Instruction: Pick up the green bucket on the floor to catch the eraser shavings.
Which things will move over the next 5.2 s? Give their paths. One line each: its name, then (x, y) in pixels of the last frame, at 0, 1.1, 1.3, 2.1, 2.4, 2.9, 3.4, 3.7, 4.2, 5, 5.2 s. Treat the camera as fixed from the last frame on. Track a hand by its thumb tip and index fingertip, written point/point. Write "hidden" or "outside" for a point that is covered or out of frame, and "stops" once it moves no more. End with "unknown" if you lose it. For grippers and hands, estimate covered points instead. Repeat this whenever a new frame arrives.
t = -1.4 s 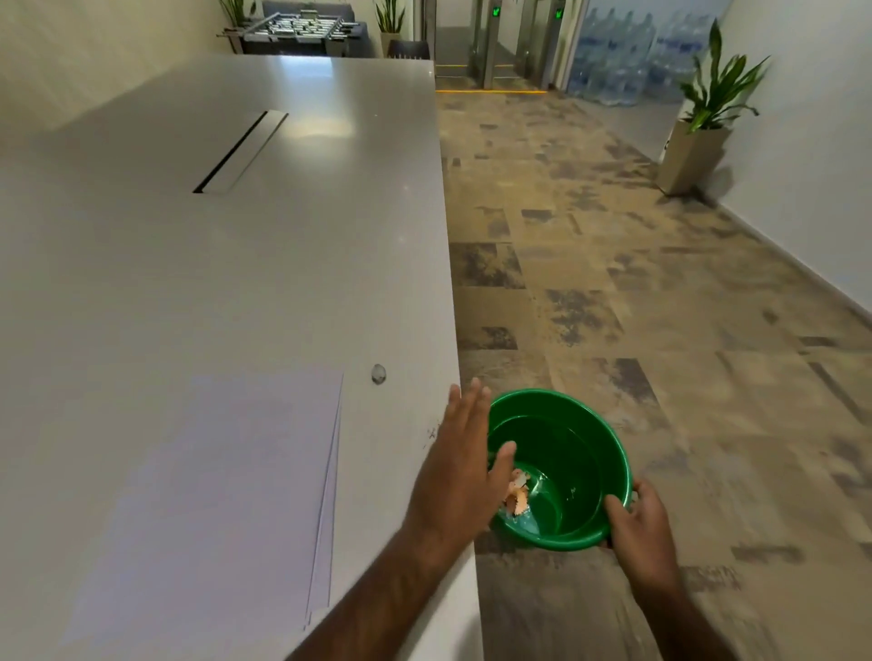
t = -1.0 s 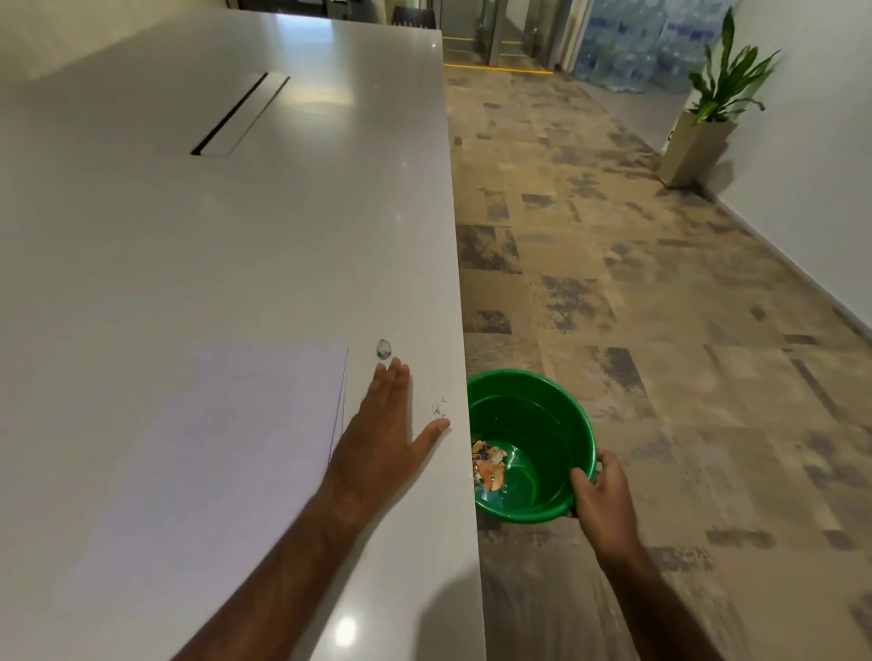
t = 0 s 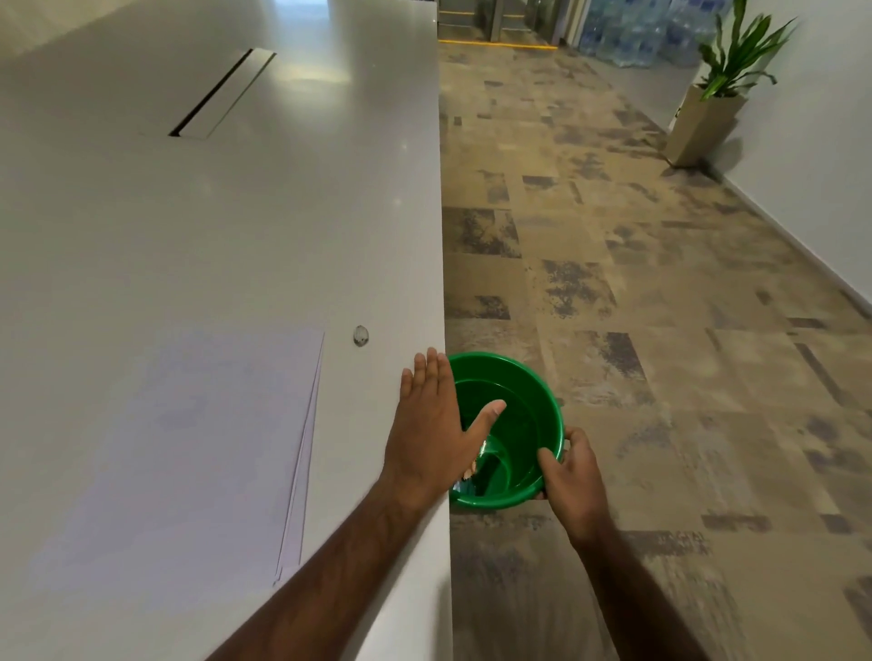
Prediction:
green plastic bucket: (490, 431) (490, 434) (490, 433) (488, 434) (488, 438) (489, 437) (497, 441) (523, 443) (556, 451) (542, 478) (523, 482)
left hand: (496, 398)/(439, 348) (544, 423)/(493, 368) (556, 431)/(515, 372) (515, 389)/(496, 344) (419, 393)/(386, 347) (569, 435)/(563, 389) (536, 422)/(534, 389) (503, 404)/(500, 373) (526, 435)/(488, 386) (486, 485)/(484, 470) (472, 488)/(475, 477)
right hand: (542, 449)/(546, 434) (541, 445)/(544, 434) (545, 442)/(544, 435) (538, 451)/(542, 435) (540, 456)/(544, 439) (542, 446)/(545, 445) (553, 452)/(555, 439) (582, 463)/(579, 448) (616, 468)/(614, 448) (593, 485)/(589, 477) (569, 499)/(566, 489)

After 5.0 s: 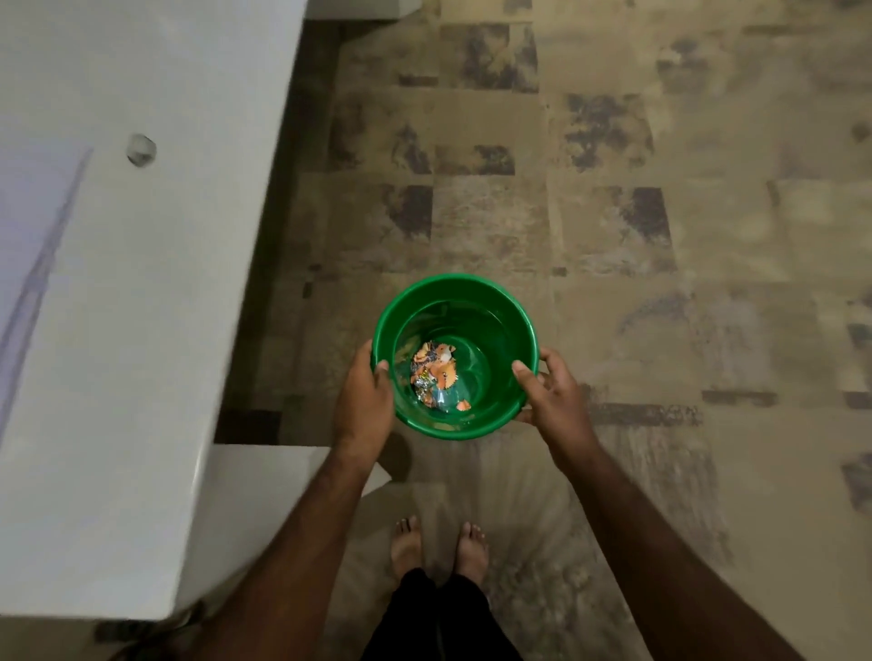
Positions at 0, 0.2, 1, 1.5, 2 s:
green plastic bucket: (456, 356) (452, 359) (444, 394) stops
left hand: (382, 362)/(386, 345) (390, 365)/(397, 353) (407, 399)/(412, 392) (409, 409)/(411, 401) (411, 408)/(405, 395)
right hand: (519, 365)/(518, 355) (504, 378)/(505, 368) (472, 411)/(477, 404) (470, 418)/(475, 407) (470, 410)/(477, 405)

